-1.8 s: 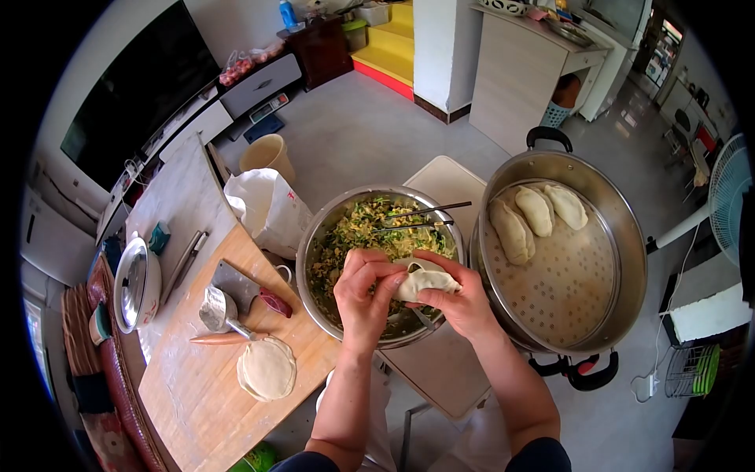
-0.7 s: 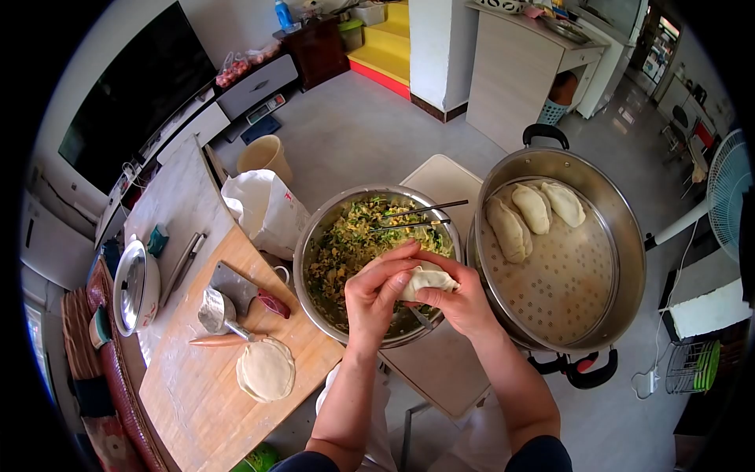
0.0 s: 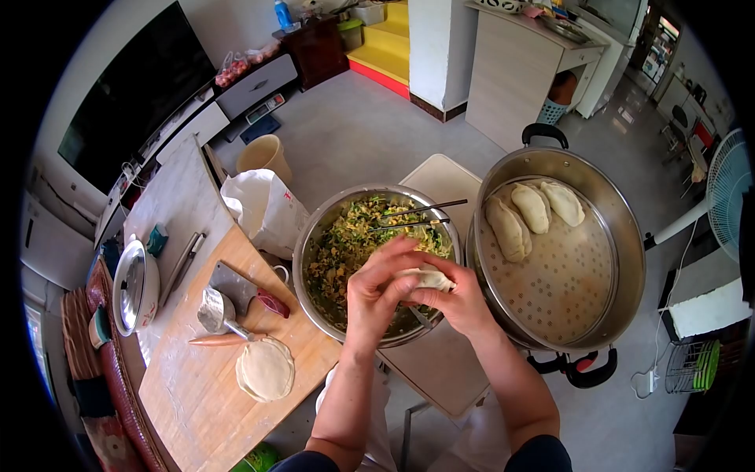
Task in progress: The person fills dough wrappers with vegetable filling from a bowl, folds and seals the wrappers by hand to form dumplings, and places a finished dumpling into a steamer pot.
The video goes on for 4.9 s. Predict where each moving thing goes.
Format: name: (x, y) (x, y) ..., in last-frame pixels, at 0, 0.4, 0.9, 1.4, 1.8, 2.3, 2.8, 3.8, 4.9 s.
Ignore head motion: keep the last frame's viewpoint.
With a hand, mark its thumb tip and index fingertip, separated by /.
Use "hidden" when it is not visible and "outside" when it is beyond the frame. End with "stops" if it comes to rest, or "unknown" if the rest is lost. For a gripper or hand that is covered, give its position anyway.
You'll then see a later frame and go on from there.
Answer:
pleated dumpling: (425, 280) (404, 280) (395, 274) (401, 275) (397, 274) (389, 278) (393, 283) (399, 291) (401, 293)
left hand: (422, 293)/(411, 247) (403, 306)/(398, 236) (397, 286)/(394, 236) (407, 288)/(403, 243) (408, 288)/(402, 242) (403, 296)/(398, 248) (411, 302)/(407, 256) (413, 292)/(415, 268) (417, 299)/(418, 266)
right hand: (412, 291)/(410, 256) (413, 293)/(407, 252) (410, 286)/(420, 236) (428, 273)/(424, 251) (424, 273)/(425, 255) (412, 277)/(410, 262) (412, 283)/(414, 266) (409, 287)/(406, 273) (407, 292)/(404, 278)

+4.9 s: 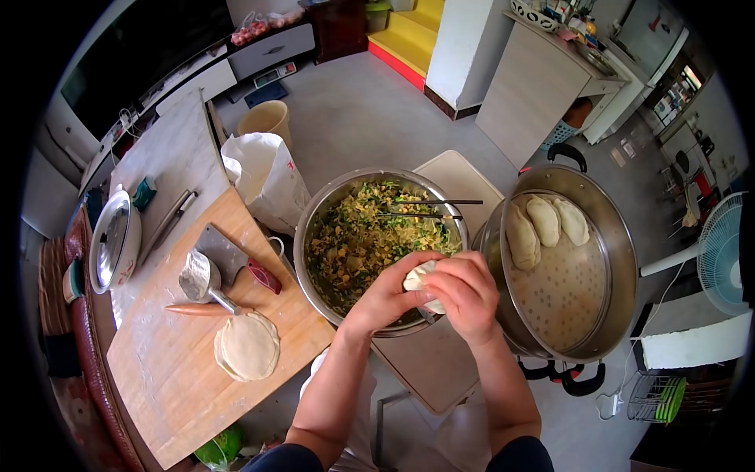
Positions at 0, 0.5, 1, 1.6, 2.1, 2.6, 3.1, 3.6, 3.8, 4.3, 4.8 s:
pleated dumpling: (422, 284) (422, 281) (424, 268) (429, 261) (433, 260) (436, 261) (440, 262) (421, 261) (422, 261) (423, 267) (423, 292)
left hand: (435, 293)/(439, 260) (431, 295)/(436, 251) (410, 267)/(416, 234) (422, 263)/(420, 234) (428, 271)/(421, 232) (438, 273)/(421, 237) (448, 278)/(431, 233) (430, 275)/(412, 227) (431, 277)/(415, 229) (435, 286)/(424, 243) (445, 313)/(438, 264)
right hand: (430, 284)/(434, 270) (435, 277)/(438, 264) (432, 286)/(446, 234) (431, 275)/(452, 231) (432, 276)/(449, 242) (439, 270)/(456, 241) (445, 268)/(460, 242) (447, 268)/(453, 239) (453, 266)/(454, 241) (450, 269)/(455, 248) (443, 290)/(451, 277)

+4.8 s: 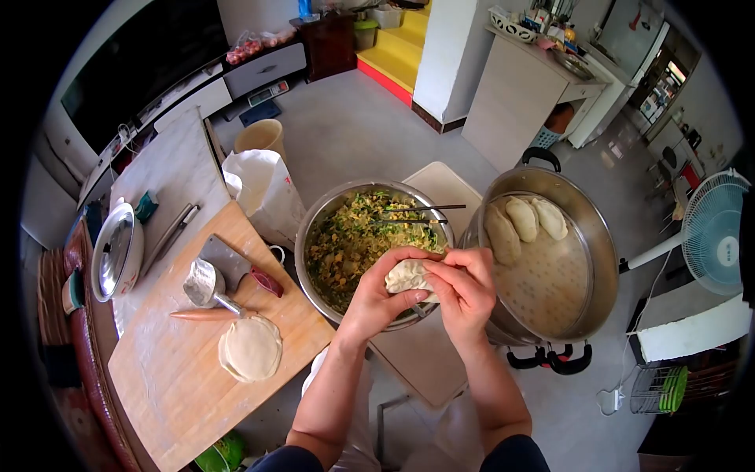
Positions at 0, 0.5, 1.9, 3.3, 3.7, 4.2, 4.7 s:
pleated dumpling: (410, 277) (433, 386) (454, 470) (499, 418) (549, 361) (509, 271) (497, 267)
left hand: (431, 295)/(422, 253) (454, 399)/(456, 338) outside/(469, 430) (501, 431)/(505, 386) (564, 390)/(542, 301) (398, 255)/(379, 229) (386, 255)/(371, 230)
right hand: (428, 275)/(433, 262) (460, 367)/(465, 366) (523, 466)/(542, 454) (483, 443)/(491, 366) (557, 357)/(532, 322) (513, 273)/(518, 260) (495, 291)/(498, 262)

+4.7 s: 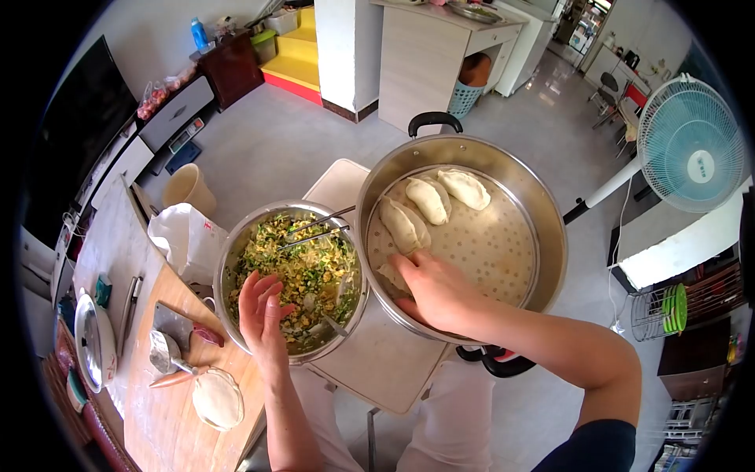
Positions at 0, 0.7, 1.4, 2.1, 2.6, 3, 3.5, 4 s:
round dough wrapper: (218, 399) (218, 399) (218, 399) (218, 399) (220, 400) (195, 408) (207, 412) (212, 338)
metal spoon: (332, 323) (332, 323) (332, 323) (332, 323) (332, 323) (332, 323) (332, 323) (331, 293)
left hand: (270, 295)/(254, 272) (183, 338)/(168, 317) (192, 419)/(186, 411) (197, 384)/(198, 385) (199, 388)/(196, 385) (211, 422)/(210, 421) (191, 406)/(194, 375) (180, 336)/(188, 308)
right hand: (402, 298)/(399, 264) (425, 278)/(429, 250) (382, 277)/(372, 251) (272, 431)/(258, 426) (241, 430)/(235, 423) (239, 408)/(236, 404) (204, 443)/(182, 407) (326, 325)/(332, 319)

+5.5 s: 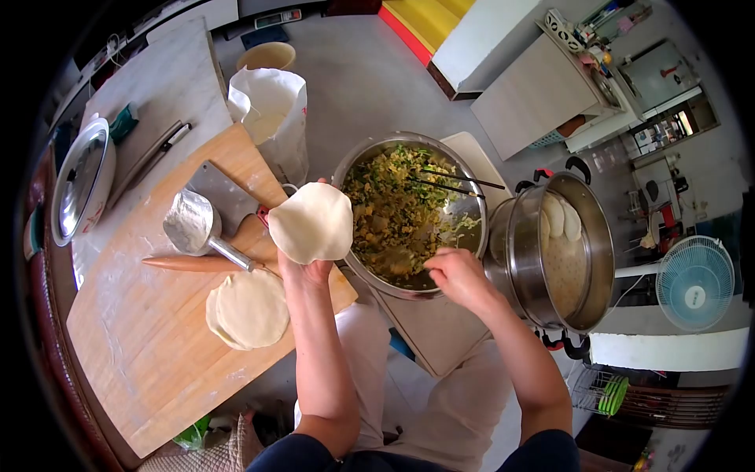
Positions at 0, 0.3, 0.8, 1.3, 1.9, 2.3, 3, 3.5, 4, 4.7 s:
round dough wrapper: (311, 223) (308, 223) (317, 220) (318, 219) (320, 214) (322, 212) (321, 208) (335, 205) (345, 205) (376, 207)
metal spoon: (413, 267) (461, 210) (444, 242) (428, 259) (438, 241) (401, 255) (408, 233) (402, 217) (413, 200) (402, 213)
left hand: (272, 204)/(308, 184) (265, 213)/(304, 189) (273, 208)/(317, 180) (274, 208)/(308, 186) (273, 208)/(315, 183) (273, 206)/(318, 178) (295, 196)/(308, 174) (314, 188)/(327, 169) (324, 188)/(341, 171) (353, 188)/(373, 173)
right hand: (437, 272)/(429, 270) (469, 239)/(467, 239) (465, 260)/(462, 262) (453, 253)/(452, 255) (461, 250)/(456, 252) (410, 256)/(410, 255) (415, 240)/(412, 238) (411, 229)/(407, 224) (432, 222)/(427, 214) (431, 238)/(425, 223)

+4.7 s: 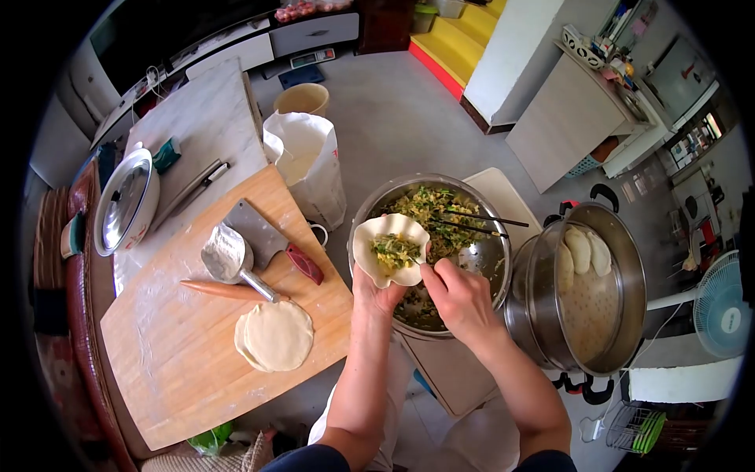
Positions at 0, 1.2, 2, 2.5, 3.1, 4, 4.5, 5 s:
round dough wrapper: (390, 249) (357, 244) (393, 247) (389, 249) (370, 245) (366, 244) (372, 244) (395, 248)
metal spoon: (407, 256) (428, 253) (416, 244) (405, 260) (449, 278) (430, 282) (443, 249) (415, 245)
left hand: (368, 232)/(386, 217) (334, 230)/(347, 211) (362, 227)/(389, 212) (356, 229)/(385, 215) (345, 229)/(363, 213) (334, 228)/(357, 211) (336, 228)/(363, 210) (359, 228)/(392, 211)
right hand: (438, 281)/(430, 266) (439, 268)/(435, 262) (450, 282)/(443, 264) (436, 286)/(430, 276) (458, 279)/(457, 274) (446, 291)/(442, 286) (471, 272)/(464, 263) (454, 272)/(447, 258)

